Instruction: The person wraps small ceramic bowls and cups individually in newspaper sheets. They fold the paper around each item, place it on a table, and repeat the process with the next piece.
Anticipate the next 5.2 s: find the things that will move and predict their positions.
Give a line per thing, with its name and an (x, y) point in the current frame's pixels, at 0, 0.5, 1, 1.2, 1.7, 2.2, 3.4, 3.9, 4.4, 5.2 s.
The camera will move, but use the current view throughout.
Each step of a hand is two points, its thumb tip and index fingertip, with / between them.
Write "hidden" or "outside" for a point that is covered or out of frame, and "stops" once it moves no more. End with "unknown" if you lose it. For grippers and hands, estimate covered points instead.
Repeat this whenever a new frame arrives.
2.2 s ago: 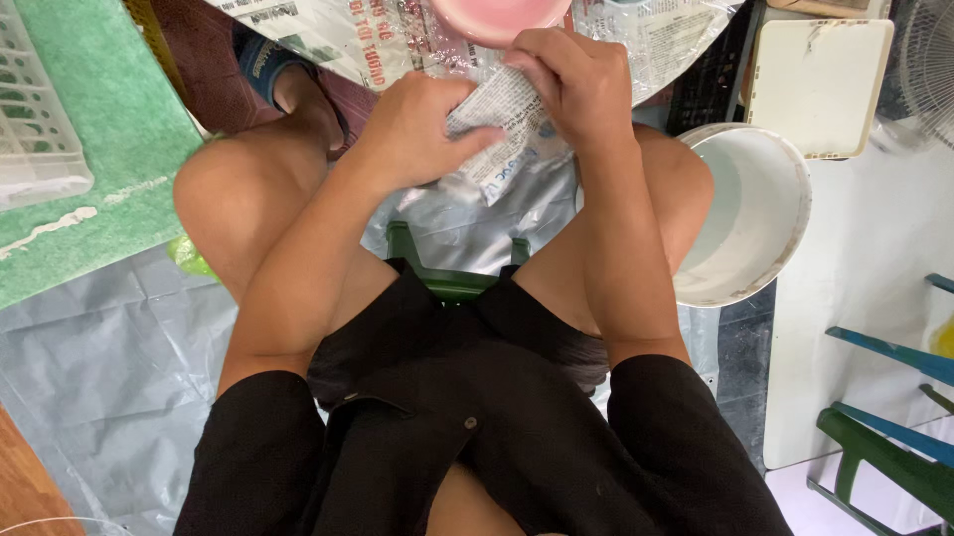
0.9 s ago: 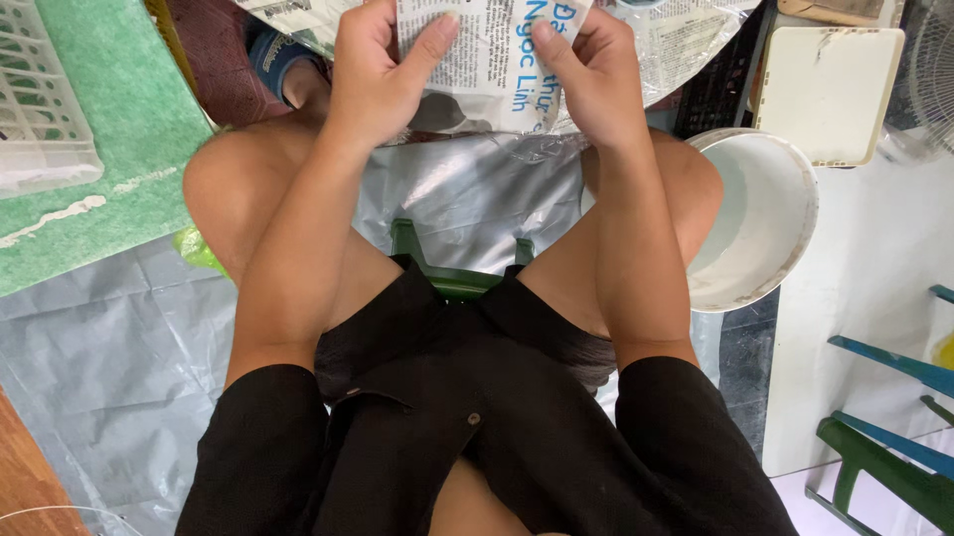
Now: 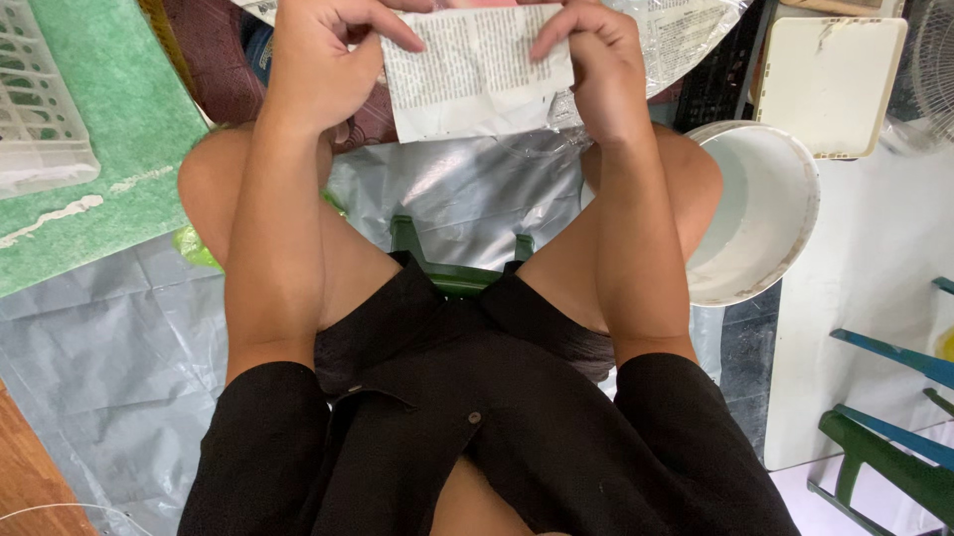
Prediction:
newspaper sheet with blue 'Ngọc Linh' headline: (477, 71) (483, 85) (497, 108) (507, 103) (561, 81) (526, 113) (500, 84) (486, 61) (424, 65) (291, 290)
left hand: (380, 36)/(420, 32) (434, 57)/(441, 25) (492, 65)/(482, 52) (489, 75)/(442, 77) (456, 41)/(413, 56) (509, 88)/(492, 89) (433, 64)/(468, 70) (431, 31)/(455, 19) (401, 34)/(381, 26) (238, 299)/(234, 289)
right hand: (558, 34)/(540, 41) (516, 63)/(518, 37) (544, 30)/(535, 36) (564, 22)/(561, 23) outside/(626, 3) (556, 27)/(565, 21) (512, 66)/(521, 72) (508, 46)/(504, 26) (482, 77)/(480, 72) (349, 225)/(342, 237)

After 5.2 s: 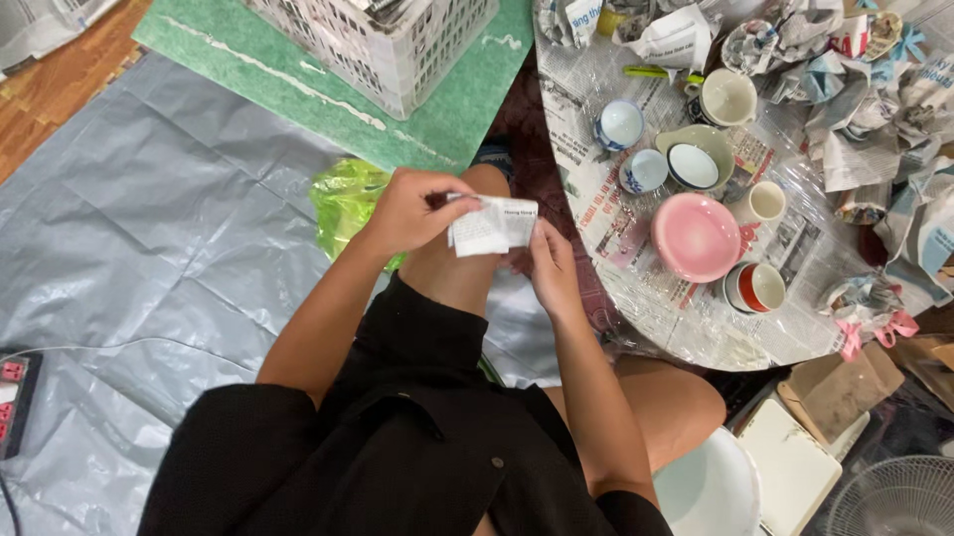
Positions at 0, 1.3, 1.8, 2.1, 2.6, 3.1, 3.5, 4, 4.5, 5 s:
newspaper sheet with blue 'Ngọc Linh' headline: (493, 225) hidden hidden hidden hidden outside outside hidden hidden hidden
newspaper sheet with blue text box and photo: (568, 21) (568, 21) (568, 21) (568, 21) (568, 21) (568, 21) (568, 21) (568, 21) (694, 226) (616, 235)
right hand: (534, 227)/(513, 230) (442, 226)/(441, 212) (431, 221)/(428, 204) (455, 224)/(456, 204) (518, 207)/(527, 183) (547, 211)/(547, 179) (573, 224)/(570, 193) (615, 199)/(620, 172) (696, 250)/(725, 248) (672, 266)/(678, 248)

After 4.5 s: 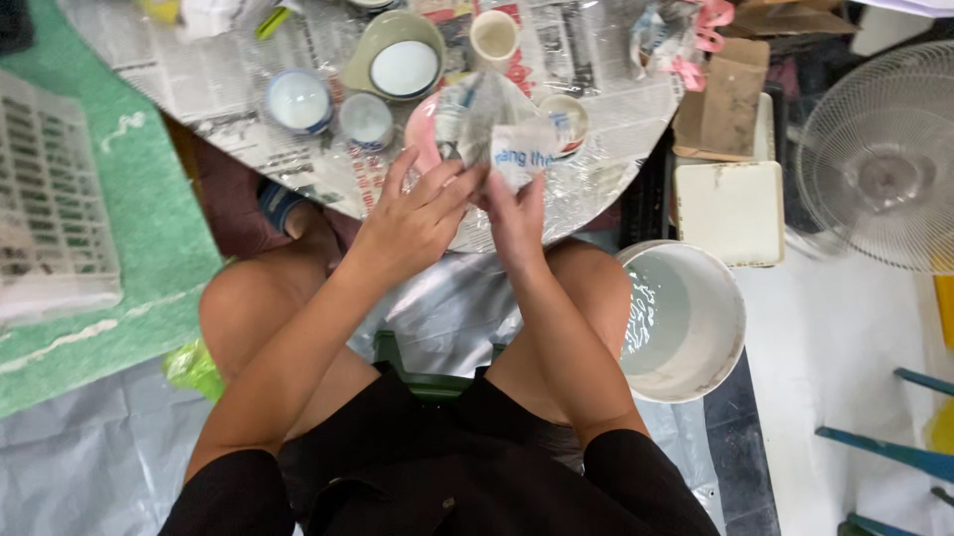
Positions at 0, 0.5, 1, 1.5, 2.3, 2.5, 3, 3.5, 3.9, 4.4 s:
newspaper sheet with blue text box and photo: (492, 127) (443, 199) (430, 206) (404, 174) (415, 169) (422, 165) (432, 177) (444, 178) (459, 169) (360, 128)
small white ceramic dish: hidden hidden hidden hidden hidden hidden hidden (456, 182) (440, 194) (405, 74)
left hand: (458, 213)/(464, 190) (431, 244)/(399, 151) (447, 281)/(404, 154) (405, 255)/(349, 132) (429, 222)/(384, 128) (409, 196)/(391, 143) (381, 159)/(418, 147) (388, 153)/(418, 143) (399, 159)/(414, 134) (256, 94)/(262, 71)
right hand: (495, 174)/(522, 136) (496, 199)/(491, 169) (448, 239)/(472, 174) (481, 178)/(484, 159) (472, 173)/(479, 170) (478, 174)/(484, 170) (458, 216)/(454, 176) (458, 238)/(485, 217) (468, 241)/(495, 235) (449, 99)/(445, 83)

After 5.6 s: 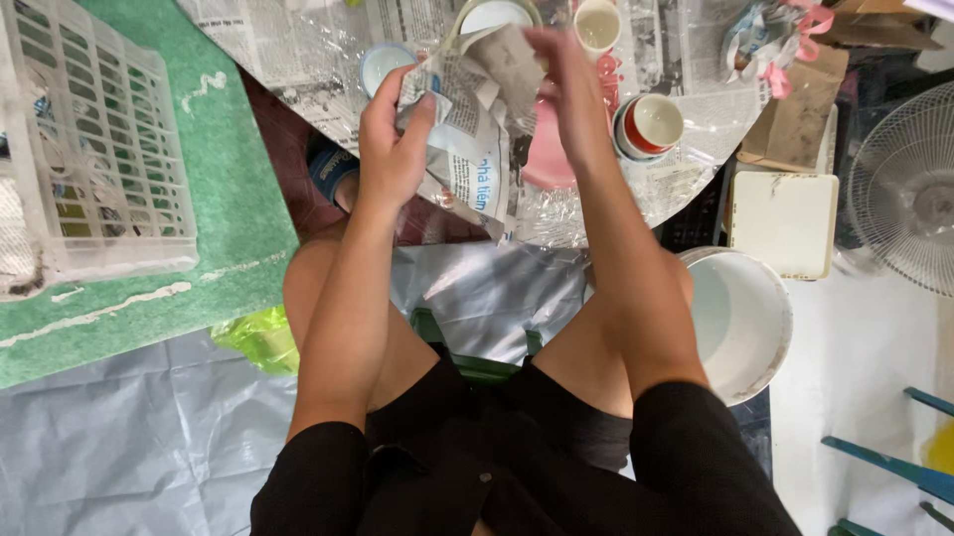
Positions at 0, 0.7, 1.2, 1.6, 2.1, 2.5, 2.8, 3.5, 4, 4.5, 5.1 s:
newspaper sheet with blue text box and photo: (474, 127) (535, 162) (513, 175) (530, 171) (566, 168) (543, 167) (521, 166) (528, 206) (521, 195) (526, 198) (513, 256)
left hand: (431, 97)/(433, 69) (522, 206)/(492, 127) (412, 101)/(416, 94) (482, 149)/(452, 97) (478, 162)/(468, 154) (465, 122)/(457, 148) (441, 111)/(432, 141) (451, 147)/(455, 134) (404, 179)/(444, 182) (417, 207)/(446, 200) (521, 207)/(512, 185)
right hand: (562, 53)/(533, 37) (586, 155)/(566, 167) (614, 148)/(600, 140) (607, 144)/(595, 143) (670, 125)/(662, 156) (643, 134)/(637, 142) (606, 142)/(596, 146) (610, 158)/(608, 148) (623, 153)/(602, 156) (597, 152)/(615, 129) (542, 188)/(547, 155)

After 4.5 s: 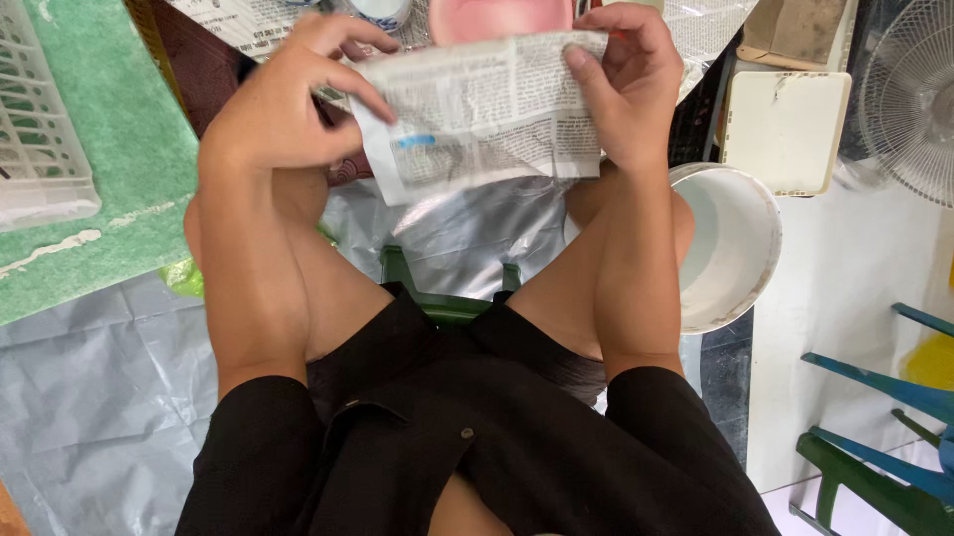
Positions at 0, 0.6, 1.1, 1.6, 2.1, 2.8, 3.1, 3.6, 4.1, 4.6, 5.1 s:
newspaper sheet with blue text box and photo: (480, 116) (468, 189) (470, 171) (504, 142) (502, 121) (485, 163) (514, 124) (468, 70) (477, 58) (459, 90) (441, 148)
left hand: (346, 131)/(380, 121) (474, 128)/(464, 101) (469, 97)/(459, 88) (482, 82)/(472, 73) (423, 74)/(382, 69) (496, 154)/(457, 132) (447, 126)/(427, 132) (394, 41)/(381, 27) (402, 55)/(395, 48) (351, 4)/(354, 23) (476, 91)/(467, 35)
right hand: (569, 54)/(589, 21) (500, 103)/(503, 59) (497, 99)/(503, 71) (604, 30)/(593, 42) (635, 18)/(631, 33) (537, 49)/(540, 49) (627, 16)/(627, 26) (550, 58)/(562, 39) (586, 44)/(595, 26) (586, 40)/(579, 41) (518, 79)/(516, 70)

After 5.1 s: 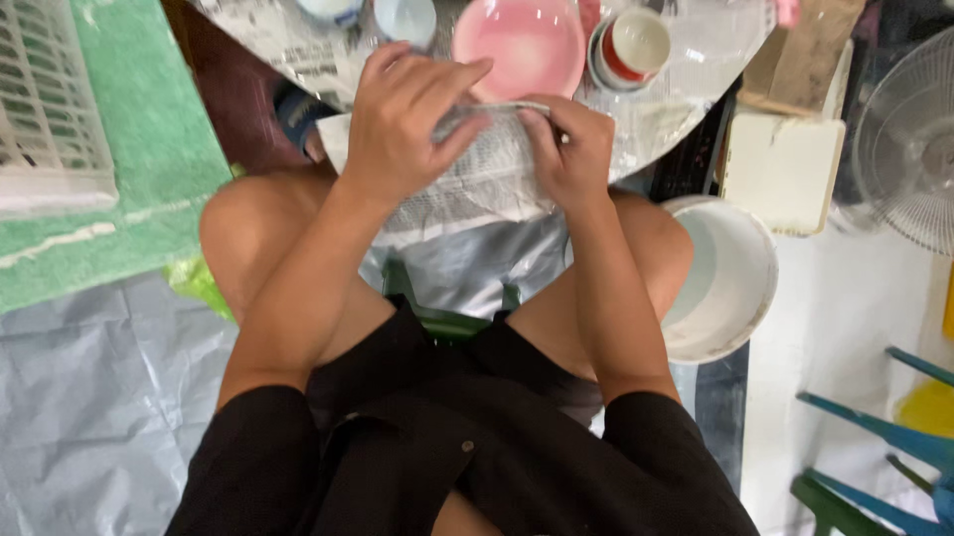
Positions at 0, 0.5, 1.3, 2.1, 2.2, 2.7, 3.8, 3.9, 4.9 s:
newspaper sheet with blue text box and photo: (455, 167) (479, 157) (477, 191) (491, 204) (496, 180) (479, 132) (485, 158) (485, 144) (484, 147)
left hand: (492, 116)/(487, 66) (429, 108)/(407, 99) (491, 132)/(472, 132) (489, 170)/(475, 152) (482, 157)/(465, 146) (450, 81)/(442, 84) (442, 96)/(445, 85) (437, 92)/(445, 80) (481, 115)/(468, 105)
right hand: (529, 108)/(528, 100) (575, 85)/(571, 81) (522, 112)/(527, 103) (540, 119)/(547, 104) (538, 115)/(562, 84) (517, 105)/(513, 93) (539, 128)/(519, 130) (559, 123)/(541, 97) (511, 104)/(519, 93)

